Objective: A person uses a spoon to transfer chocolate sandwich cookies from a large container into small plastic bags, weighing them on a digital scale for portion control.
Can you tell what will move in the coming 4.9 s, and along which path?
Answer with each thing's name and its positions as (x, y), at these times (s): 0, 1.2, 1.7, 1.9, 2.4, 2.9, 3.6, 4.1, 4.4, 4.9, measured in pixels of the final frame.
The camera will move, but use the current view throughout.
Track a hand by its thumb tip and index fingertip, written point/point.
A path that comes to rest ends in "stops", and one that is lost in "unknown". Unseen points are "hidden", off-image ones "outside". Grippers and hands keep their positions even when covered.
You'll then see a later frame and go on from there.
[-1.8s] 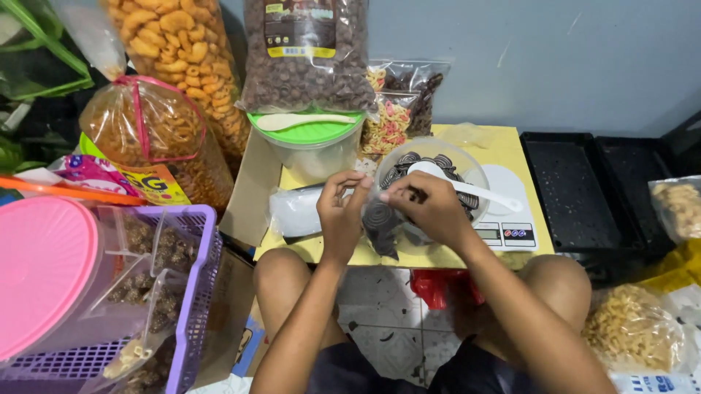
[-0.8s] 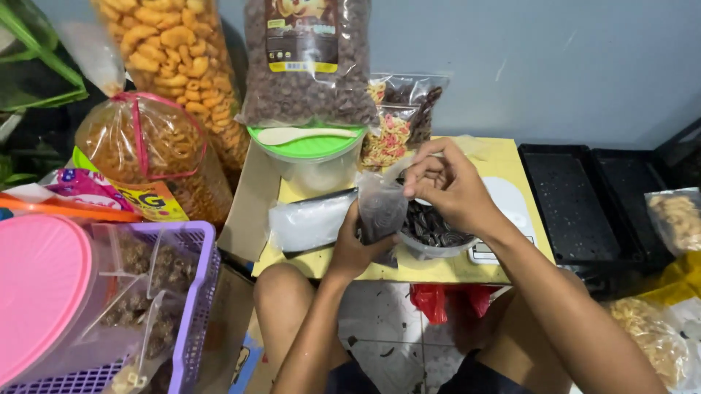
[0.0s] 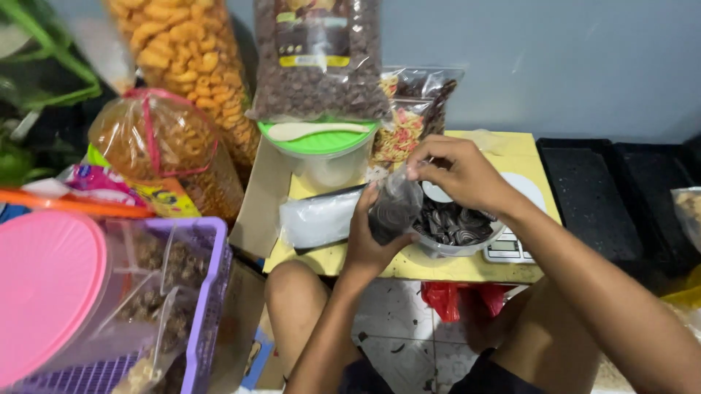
small clear plastic bag of cookies: (395, 207) (379, 213) (388, 210) (383, 210) (383, 202) (386, 204) (389, 206) (396, 205) (394, 206) (384, 209)
left hand: (423, 239)/(374, 184) (407, 222)/(380, 201) (415, 239)/(367, 185) (417, 239)/(367, 188) (407, 227)/(371, 190) (404, 230)/(375, 194) (415, 234)/(374, 188) (411, 248)/(364, 187) (409, 249)/(360, 188) (408, 242)/(366, 185)
right hand: (408, 175)/(409, 171) (391, 193)/(390, 189) (400, 182)/(399, 183) (391, 180)/(389, 181) (436, 144)/(430, 130) (563, 126)/(561, 128) (465, 185)/(449, 189) (399, 188)/(395, 147) (400, 182)/(393, 146) (386, 193)/(388, 160)

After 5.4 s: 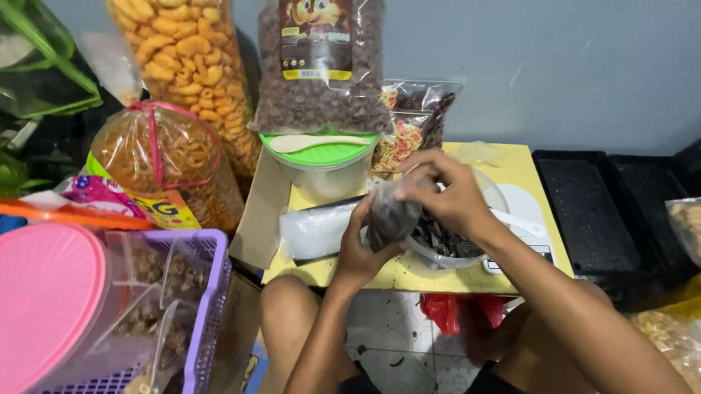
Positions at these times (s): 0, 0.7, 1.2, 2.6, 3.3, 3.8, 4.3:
small clear plastic bag of cookies: (392, 214) (389, 229) (389, 227) (389, 222) (388, 231) (389, 234) (387, 216)
left hand: (409, 246)/(372, 194) (417, 262)/(391, 199) (408, 260)/(385, 198) (408, 254)/(379, 201) (404, 242)/(388, 216) (397, 239)/(381, 204) (418, 251)/(376, 191)
right hand: (398, 192)/(402, 162) (395, 216)/(390, 185) (398, 221)/(384, 193) (395, 199)/(401, 171) (397, 203)/(404, 169) (390, 215)/(391, 190) (396, 199)/(410, 177)

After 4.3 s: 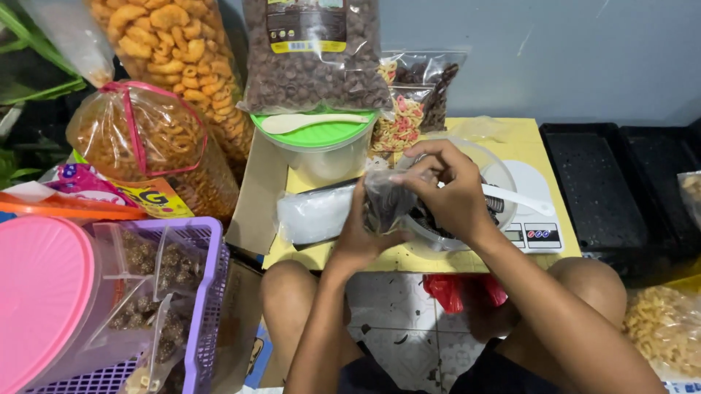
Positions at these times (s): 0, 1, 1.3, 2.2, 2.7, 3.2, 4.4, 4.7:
small clear plastic bag of cookies: (387, 199) (388, 206) (391, 208) (393, 232) (385, 233) (369, 232) (386, 241) (389, 238)
white plastic spoon: (493, 193) (493, 193) (493, 193) (493, 193) (493, 193) (493, 193) (526, 175) (524, 173)
left hand: (421, 235)/(374, 172) (417, 238)/(378, 176) (416, 236)/(389, 187) (413, 244)/(391, 203) (397, 241)/(379, 201) (389, 249)/(370, 205) (410, 247)/(382, 219) (418, 244)/(384, 214)
right hand: (396, 180)/(410, 156) (394, 181)/(396, 161) (401, 193)/(404, 148) (401, 238)/(422, 209) (410, 259)/(416, 255) (506, 201)/(521, 177) (497, 178)/(498, 178) (519, 174)/(516, 169)

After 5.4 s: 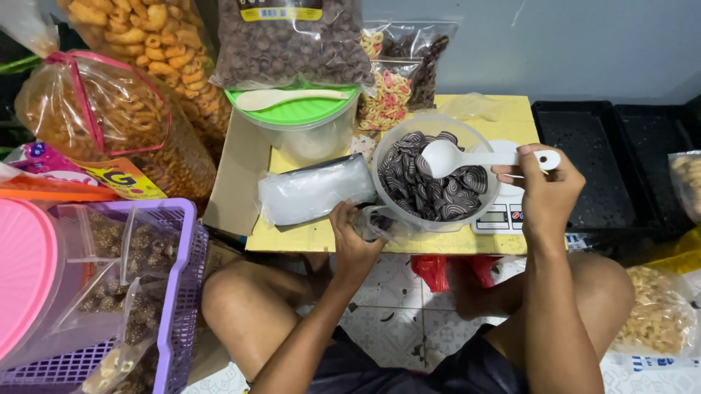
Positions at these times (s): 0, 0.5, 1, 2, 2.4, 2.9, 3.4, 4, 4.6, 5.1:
small clear plastic bag of cookies: (376, 223) (368, 210) (364, 207) (370, 209) (368, 207) (366, 207) (370, 218) (364, 220) (357, 216) (362, 203)
white plastic spoon: (484, 159) (483, 162) (457, 171) (456, 172) (446, 173) (415, 201) (461, 174) (433, 206) (447, 180) (449, 174)
dark swirl-striped cookie: hidden hidden hidden (400, 174) (391, 165) (370, 200) hidden hidden hidden hidden
left hand: (392, 234)/(348, 201) (395, 230)/(339, 193) (380, 212)/(352, 182) (382, 217)/(347, 181) (384, 215)/(350, 172) (384, 216)/(352, 174) (381, 219)/(371, 193) (351, 208)/(358, 195) (348, 203)/(345, 190) (372, 218)/(343, 174)
right hand: (524, 154)/(521, 153) (530, 156)/(525, 153) (479, 176)/(479, 177) (507, 163)/(498, 165) (507, 168)/(501, 169) (462, 222)/(459, 217) (501, 179)/(502, 178) (459, 215)/(454, 215) (501, 169)/(490, 173) (506, 166)/(498, 168)

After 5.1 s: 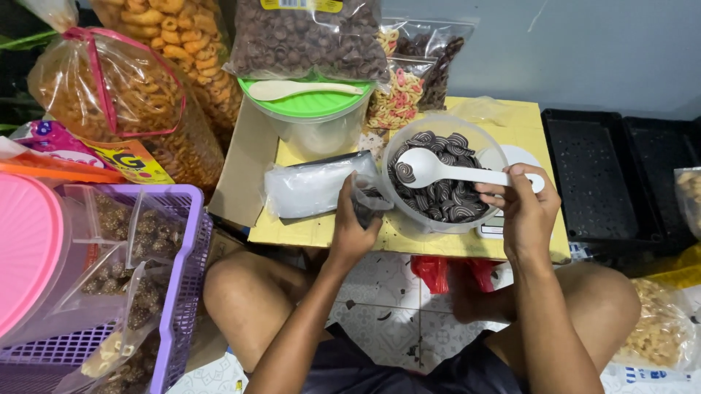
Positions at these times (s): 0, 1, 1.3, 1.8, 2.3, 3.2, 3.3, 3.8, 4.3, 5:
white plastic spoon: (463, 174) (426, 200) (407, 218) (471, 174) (488, 166) (462, 187) (460, 191) (464, 185) (482, 185) (512, 170)
dark swirl-striped cookie: (405, 172) (365, 184) (363, 194) hidden hidden hidden hidden hidden hidden hidden
left hand: (380, 215)/(353, 169) (390, 209)/(351, 177) (393, 210)/(349, 175) (365, 199)/(367, 195) (360, 196)/(368, 199) (399, 211)/(345, 167) (400, 224)/(356, 174) (391, 221)/(359, 181) (388, 214)/(364, 181) (383, 214)/(358, 180)
right hand: (519, 169)/(511, 171) (475, 209)/(475, 208) (436, 252)/(433, 246) (505, 182)/(500, 185) (509, 175)/(507, 178) (478, 203)/(475, 203) (471, 205)/(469, 204) (485, 200)/(482, 200) (512, 192)/(508, 195) (551, 184)/(548, 181)

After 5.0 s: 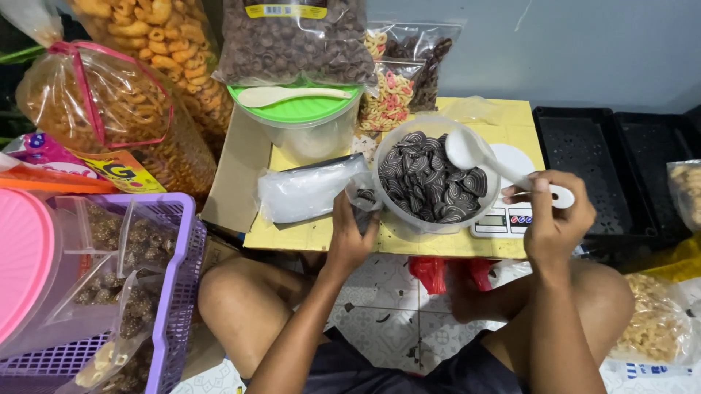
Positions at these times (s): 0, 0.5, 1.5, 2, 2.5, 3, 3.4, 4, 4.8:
white plastic spoon: (502, 170) (476, 170) (466, 176) (480, 174) (482, 167) (482, 160) (485, 158) (484, 160) (473, 177)
dark swirl-striped cookie: hidden hidden hidden hidden (422, 151) (433, 140) (437, 139) (433, 146) (407, 171)
right hand: (540, 182)/(537, 180) (493, 183)/(489, 182) (489, 182)/(484, 184) (526, 169)/(516, 174) (534, 173)/(529, 170) (520, 171)/(521, 170) (525, 171)/(526, 168) (530, 169)/(527, 168) (543, 176)/(531, 177)

